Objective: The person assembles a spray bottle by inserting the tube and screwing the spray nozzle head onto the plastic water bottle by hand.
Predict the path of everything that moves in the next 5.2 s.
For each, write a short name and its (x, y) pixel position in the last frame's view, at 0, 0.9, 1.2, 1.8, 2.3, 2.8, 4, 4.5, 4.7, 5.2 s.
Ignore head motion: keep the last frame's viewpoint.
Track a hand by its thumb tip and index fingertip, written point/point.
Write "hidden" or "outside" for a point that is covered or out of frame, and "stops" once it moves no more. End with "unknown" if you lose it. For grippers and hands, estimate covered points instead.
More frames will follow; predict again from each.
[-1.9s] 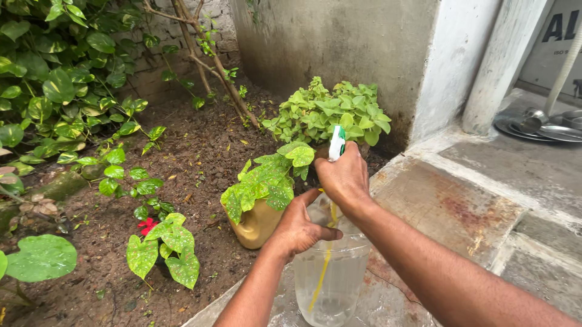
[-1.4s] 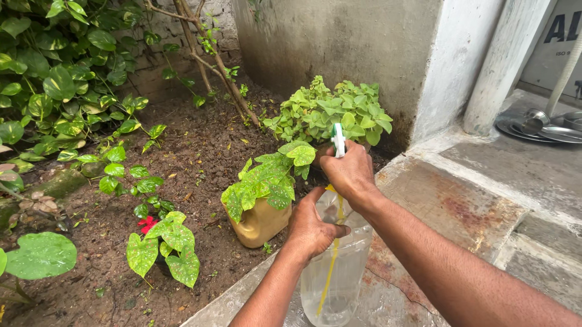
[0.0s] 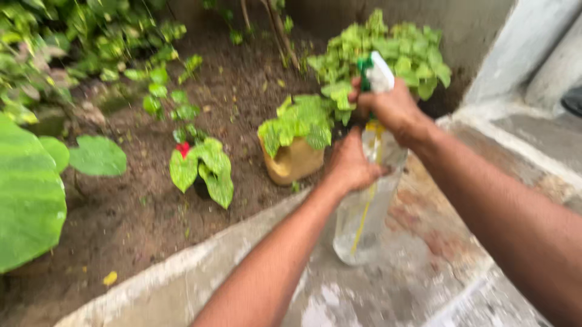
clear plastic spray bottle with white and green nozzle: (368, 186) (367, 190) (366, 192) (368, 192) (369, 190) (369, 194) (397, 183) (410, 160) (402, 157) (403, 182)
left hand: (394, 171)/(364, 129) (387, 177)/(368, 132) (386, 178)/(368, 133) (387, 179)/(369, 132) (388, 178)/(369, 133) (387, 181)/(363, 132) (414, 175)/(394, 126) (417, 180)/(398, 141) (405, 176)/(387, 142) (414, 177)/(382, 137)
right hand: (359, 103)/(355, 87) (363, 102)/(364, 94) (365, 99)/(368, 94) (368, 100)/(372, 95) (362, 89)/(371, 94) (364, 100)/(371, 102) (402, 90)/(404, 87) (406, 103)/(401, 95) (398, 105)/(396, 95) (386, 98)/(384, 93)

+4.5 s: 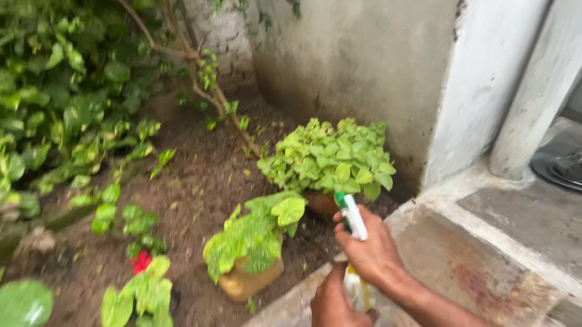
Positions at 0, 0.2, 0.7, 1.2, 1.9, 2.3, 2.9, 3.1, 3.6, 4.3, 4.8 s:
clear plastic spray bottle with white and green nozzle: (358, 295) (353, 286) (356, 323) (362, 305) (398, 297) (398, 284) (405, 279) (405, 281) (406, 279) (406, 278) (408, 283)
left hand: (372, 317)/(350, 262) (363, 305)/(341, 259) (367, 316)/(329, 261) (373, 295)/(334, 254) (405, 284)/(362, 239) (406, 265)/(373, 222) (417, 262)/(391, 222) (416, 258)/(388, 221) (417, 262)/(387, 216) (422, 265)/(384, 206) (422, 269)/(386, 211)
right hand: (341, 234)/(338, 222) (337, 233)/(335, 218) (323, 225)/(324, 215) (326, 218)/(325, 207) (360, 213)/(358, 209) (372, 191)/(372, 188) (381, 190)/(379, 187) (379, 188)/(380, 191) (382, 190)/(378, 183) (384, 195)/(381, 194) (386, 197)/(385, 197)

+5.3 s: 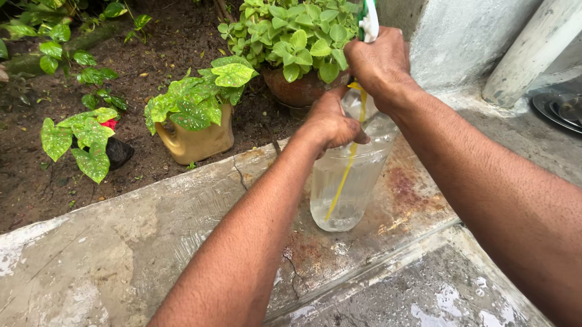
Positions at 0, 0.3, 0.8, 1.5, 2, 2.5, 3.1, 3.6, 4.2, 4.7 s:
clear plastic spray bottle with white and green nozzle: (350, 154) (349, 154) (350, 155) (351, 159) (357, 151) (342, 120) (343, 153) (336, 166) (332, 158) (333, 160)
left hand: (367, 141)/(357, 86) (367, 140)/(358, 88) (365, 144)/(354, 84) (367, 148)/(358, 97) (369, 146)/(358, 95) (350, 128)/(339, 93) (348, 150)/(334, 107) (351, 145)/(338, 103) (350, 144)/(342, 105) (347, 142)/(331, 89)
right hand: (356, 55)/(355, 57) (351, 49)/(354, 45) (355, 52)/(356, 59) (357, 51)/(363, 56) (363, 48)/(368, 45) (346, 63)/(350, 70) (338, 64)/(342, 66) (338, 64)/(337, 74) (333, 51)/(338, 59) (331, 58)/(335, 66)

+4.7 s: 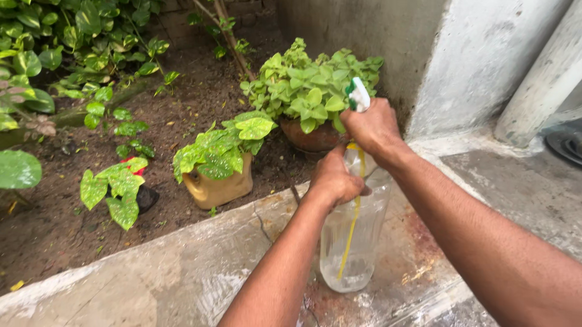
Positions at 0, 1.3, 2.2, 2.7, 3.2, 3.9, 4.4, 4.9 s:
left hand: (367, 193)/(348, 143) (368, 196)/(353, 151) (368, 198)/(355, 154) (365, 202)/(352, 155) (365, 197)/(352, 150) (365, 202)/(355, 153) (363, 203)/(350, 154) (364, 201)/(345, 157)
right hand: (347, 117)/(351, 122) (346, 121)/(349, 124) (349, 120)/(351, 118) (342, 120)/(347, 116) (341, 115)/(347, 112) (340, 122)/(343, 120) stops

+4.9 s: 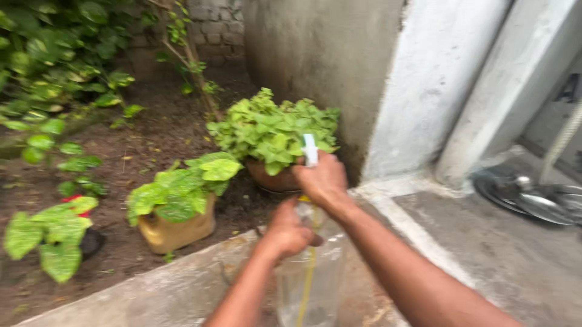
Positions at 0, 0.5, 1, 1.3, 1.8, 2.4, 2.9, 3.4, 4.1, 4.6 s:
clear plastic spray bottle with white and green nozzle: (312, 259) (314, 250) (325, 247) (324, 246) (322, 252) (317, 259) (314, 254) stops
left hand: (323, 242)/(306, 199) (325, 242)/(308, 200) (332, 244)/(311, 202) (331, 246)/(314, 203) (332, 249)/(317, 207) (330, 243)/(315, 193) (327, 246)/(318, 197) (323, 246)/(312, 194) stops
right hand: (297, 166)/(304, 160) (297, 171)/(302, 167) (306, 169)/(310, 164) (306, 173)/(310, 166) (310, 176)/(314, 175) (305, 164)/(313, 166) stops

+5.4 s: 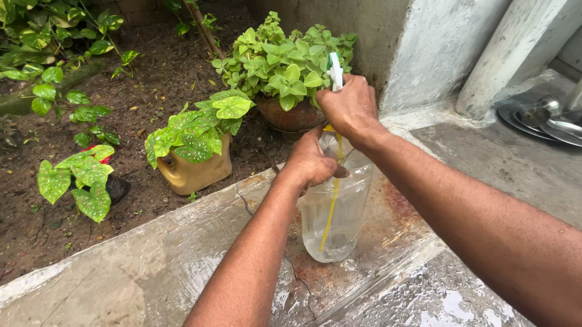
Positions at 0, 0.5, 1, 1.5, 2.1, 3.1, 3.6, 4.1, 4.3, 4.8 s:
left hand: (347, 175)/(335, 128) (345, 177)/(333, 126) (346, 179)/(333, 126) (347, 177)/(334, 126) (346, 177)/(334, 126) (341, 175)/(325, 135) (341, 178)/(329, 134) (338, 178)/(325, 139) (342, 177)/(332, 135) (342, 177)/(324, 137)
right hand: (323, 96)/(328, 95) (324, 98)/(330, 97) (320, 94)/(330, 84) (320, 98)/(325, 93) (323, 100)/(326, 99) (318, 93)/(319, 90) (315, 95)/(316, 97) (312, 94)/(316, 89) (315, 97)/(317, 93) (314, 98)/(319, 95)

